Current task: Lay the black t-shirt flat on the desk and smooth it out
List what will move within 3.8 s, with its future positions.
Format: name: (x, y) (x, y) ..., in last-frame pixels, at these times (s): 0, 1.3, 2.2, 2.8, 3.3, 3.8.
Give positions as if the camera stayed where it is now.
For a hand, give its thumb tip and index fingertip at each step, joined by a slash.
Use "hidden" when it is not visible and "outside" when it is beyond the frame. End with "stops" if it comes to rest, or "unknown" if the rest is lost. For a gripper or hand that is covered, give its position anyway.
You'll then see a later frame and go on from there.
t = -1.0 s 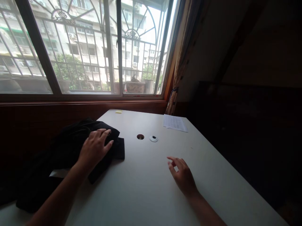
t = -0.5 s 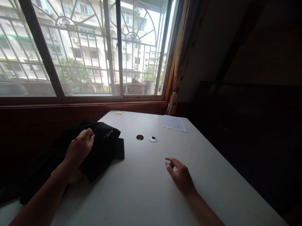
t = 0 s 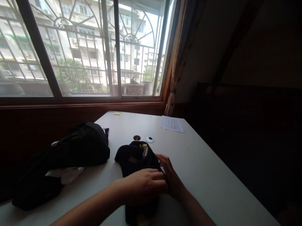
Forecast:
black t-shirt with printed graphics: (138, 171) (155, 172) (152, 159) (158, 158) (162, 158) (157, 169)
left hand: (163, 188)/(166, 192) (127, 154)/(128, 156) (112, 142)/(112, 143) (128, 161)/(132, 149) (120, 151)/(124, 149) (110, 142)/(110, 139)
right hand: (157, 174)/(155, 158) (173, 160)/(169, 156) (196, 156)/(195, 155) (165, 176)/(155, 170) (204, 156)/(209, 153) (219, 155)/(221, 150)

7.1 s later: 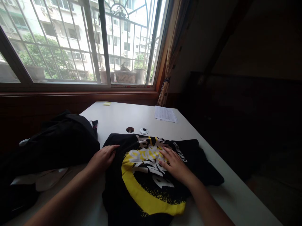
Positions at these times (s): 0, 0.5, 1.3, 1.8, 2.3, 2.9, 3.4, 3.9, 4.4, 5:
black t-shirt with printed graphics: (156, 176) (161, 177) (168, 167) (172, 172) (170, 179) (169, 186) (159, 175) (149, 164) (145, 166) (145, 168)
left hand: (114, 151)/(119, 146) (111, 151)/(118, 147) (114, 160)/(124, 154) (127, 168)/(131, 169) (121, 159)/(123, 156) unknown
right hand: (161, 161)/(159, 151) (164, 156)/(161, 153) (158, 195)/(150, 193) (210, 177)/(203, 176) (200, 219)/(183, 193) (259, 212)/(240, 199) unknown

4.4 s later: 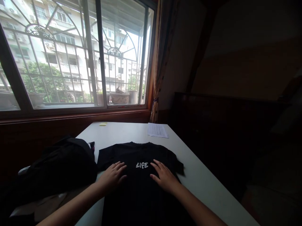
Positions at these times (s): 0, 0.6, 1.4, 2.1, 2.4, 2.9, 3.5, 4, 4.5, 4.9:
black t-shirt with printed graphics: (141, 185) (141, 187) (141, 190) (141, 191) stops
crumpled dark garment: (59, 168) (59, 168) (59, 168) (59, 168) (59, 168) (59, 168) (59, 168) (49, 172) (40, 174) (50, 166)
left hand: (125, 177)/(127, 167) (121, 194)/(126, 178) (106, 203)/(118, 191) (110, 194)/(108, 200) (110, 191)/(106, 202) (111, 189)/(107, 195) (93, 181)/(93, 170) (89, 178)/(89, 180) (74, 159)/(72, 160) (55, 154)/(52, 158)
right hand: (152, 175)/(152, 164) (156, 187)/(156, 174) (161, 207)/(160, 189) (162, 208)/(160, 189) stops

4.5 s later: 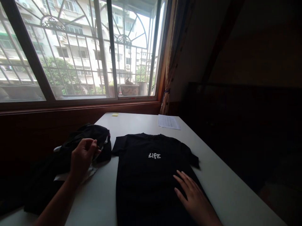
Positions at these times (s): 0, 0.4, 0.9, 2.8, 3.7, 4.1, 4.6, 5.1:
black t-shirt with printed graphics: (154, 178) (154, 178) (154, 178) (153, 179) (164, 183) (164, 183) (158, 183) (158, 182)
crumpled dark garment: (73, 151) (76, 148) (78, 148) (87, 146) stops
left hand: (97, 142)/(95, 142) (79, 138)/(77, 141) (88, 142)/(89, 132) (120, 201)/(121, 203) (119, 170)/(118, 170) (143, 150)/(145, 145) (134, 152)/(133, 144) (136, 145)/(135, 146)
right hand: (175, 190)/(173, 176) (175, 190)/(173, 176) (175, 191)/(173, 177) (195, 188)/(192, 190) (224, 171)/(223, 166) (185, 152)/(182, 151) (178, 152)/(175, 152) (178, 149)/(179, 150)

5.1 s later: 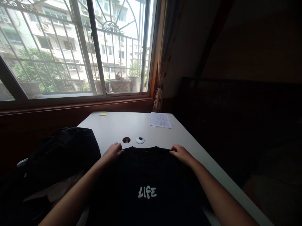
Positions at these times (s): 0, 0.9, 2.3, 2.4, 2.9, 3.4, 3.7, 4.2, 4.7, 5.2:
left hand: (123, 151)/(122, 152) (133, 161)/(133, 149) (127, 165)/(127, 155) stops
right hand: (170, 152)/(170, 153) (156, 162)/(155, 153) (161, 162)/(158, 155) (161, 162)/(158, 155) (161, 162)/(158, 155) (138, 165)/(137, 155) (139, 165)/(137, 156) stops

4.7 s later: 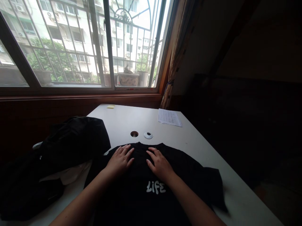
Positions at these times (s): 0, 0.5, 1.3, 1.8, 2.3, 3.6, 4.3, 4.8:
black t-shirt with printed graphics: (154, 188) (154, 188) (154, 189) (154, 188) (154, 187) (162, 175) (163, 174) (161, 175)
left hand: (134, 159)/(134, 148) (134, 159)/(135, 148) (134, 159)/(135, 148) (134, 157)/(134, 146) (134, 154)/(132, 144) (135, 143)/(134, 135) (111, 148)/(113, 141) (109, 145)/(111, 140)
right hand: (148, 160)/(146, 151) (148, 160)/(145, 152) (147, 161)/(144, 151) (145, 161)/(144, 149) (150, 156)/(146, 148) (177, 145)/(175, 139) (162, 151)/(158, 147) (128, 222)/(119, 194)

